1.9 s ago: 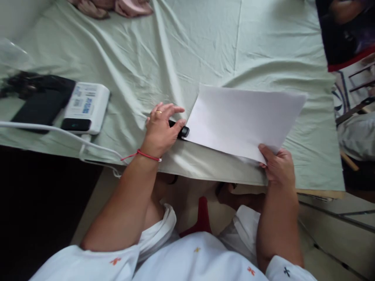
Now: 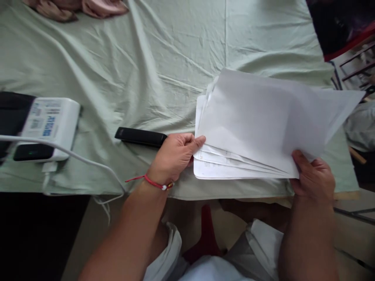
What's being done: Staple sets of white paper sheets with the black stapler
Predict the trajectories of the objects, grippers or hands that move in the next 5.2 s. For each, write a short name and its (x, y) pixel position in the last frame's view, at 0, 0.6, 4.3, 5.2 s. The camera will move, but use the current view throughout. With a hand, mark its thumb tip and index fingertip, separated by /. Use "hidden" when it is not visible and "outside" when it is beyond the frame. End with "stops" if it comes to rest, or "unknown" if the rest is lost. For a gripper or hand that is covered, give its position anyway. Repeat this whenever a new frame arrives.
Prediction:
stack of white paper sheets: (264, 126) (271, 126) (278, 117) (275, 120)
left hand: (224, 137)/(198, 152) (229, 144)/(203, 152) (220, 153)/(215, 142) (224, 140)/(217, 140)

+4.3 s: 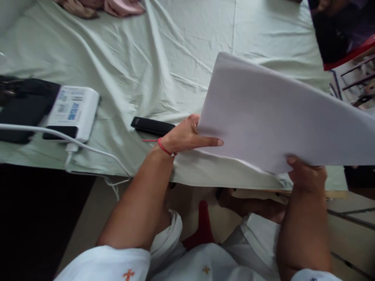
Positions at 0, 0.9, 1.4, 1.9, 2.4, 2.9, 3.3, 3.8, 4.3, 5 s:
stack of white paper sheets: (275, 117) (272, 119) (247, 131) (244, 127) (253, 130) (263, 126) (262, 126) (267, 123) (262, 120) (232, 122)
left hand: (223, 146)/(218, 137) (227, 135)/(220, 135) (231, 133)/(219, 129) (231, 128)/(221, 127) (211, 119)/(219, 126) (224, 116)/(217, 133) (229, 126)/(215, 134) (215, 136)/(209, 136) (176, 109)/(171, 112) (158, 112)/(162, 110)

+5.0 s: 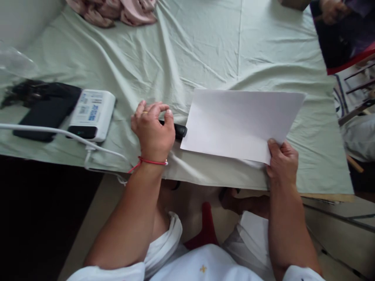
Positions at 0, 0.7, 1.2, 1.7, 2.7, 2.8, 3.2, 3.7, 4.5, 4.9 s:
stack of white paper sheets: (239, 124) (240, 123) (246, 124) (248, 132) (260, 123) (263, 123) (266, 120) (268, 118) (272, 118) (268, 119)
left hand: (170, 114)/(173, 112) (176, 120)/(177, 111) (173, 121)/(173, 115) (230, 160)/(234, 160) unknown
right hand: (267, 138)/(269, 139) (266, 135)/(267, 138) (273, 136)/(274, 138) (273, 142)/(274, 140) (286, 136)/(288, 135) (287, 136)/(289, 135) (289, 134)/(291, 135) (292, 135)/(294, 136) (295, 134)/(294, 134) (298, 132)/(294, 134)

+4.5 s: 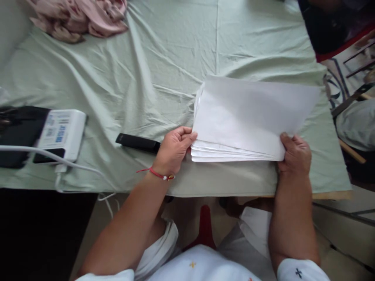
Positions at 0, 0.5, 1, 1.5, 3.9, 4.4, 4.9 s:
stack of white paper sheets: (251, 119) (246, 121) (242, 127) (253, 115) (258, 133) (256, 116) (258, 118)
left hand: (208, 127)/(194, 136) (200, 120)/(191, 136) (203, 126)/(198, 132) (204, 125)/(199, 126) (205, 133)/(201, 122) (208, 140)/(200, 130) (206, 135)/(199, 128)
right hand: (280, 133)/(281, 132) (281, 131)/(281, 132) (279, 132)/(277, 132) (287, 140)/(289, 138) unknown

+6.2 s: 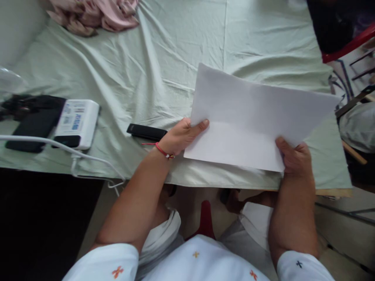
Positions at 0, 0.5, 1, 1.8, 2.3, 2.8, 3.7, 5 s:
stack of white paper sheets: (251, 121) (263, 116) (249, 123) (236, 122) (233, 125) (236, 123) (260, 115) (254, 115)
black stapler: (149, 133) (149, 133) (149, 133) (149, 133) (158, 132) (161, 135) (149, 128) (149, 128)
left hand: (215, 121)/(211, 128) (217, 116)/(206, 128) (208, 123)/(198, 134) unknown
right hand: (275, 138)/(277, 138) (282, 133)/(285, 135) (268, 137)/(271, 141) (257, 135)/(262, 140) (254, 136)/(257, 142) (256, 135)/(259, 140) (278, 135)/(285, 138) (281, 135)/(284, 133)

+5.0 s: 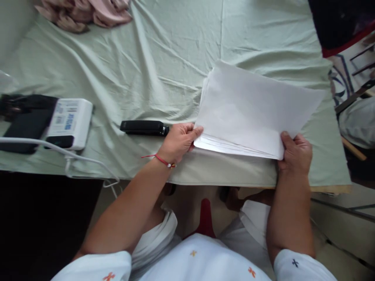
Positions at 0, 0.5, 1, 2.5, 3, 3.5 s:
stack of white paper sheets: (252, 112) (254, 111) (252, 111) (255, 105) (253, 83) (252, 96)
left hand: (215, 128)/(197, 137) (210, 118)/(195, 135) (215, 127)/(195, 135) (202, 109)/(192, 126) (190, 111)/(185, 106) (200, 114)/(191, 122)
right hand: (279, 132)/(282, 130) (280, 132)/(283, 131) (279, 131)/(282, 130) (283, 132)/(286, 134) (283, 139)/(295, 133) (288, 138)/(291, 139)

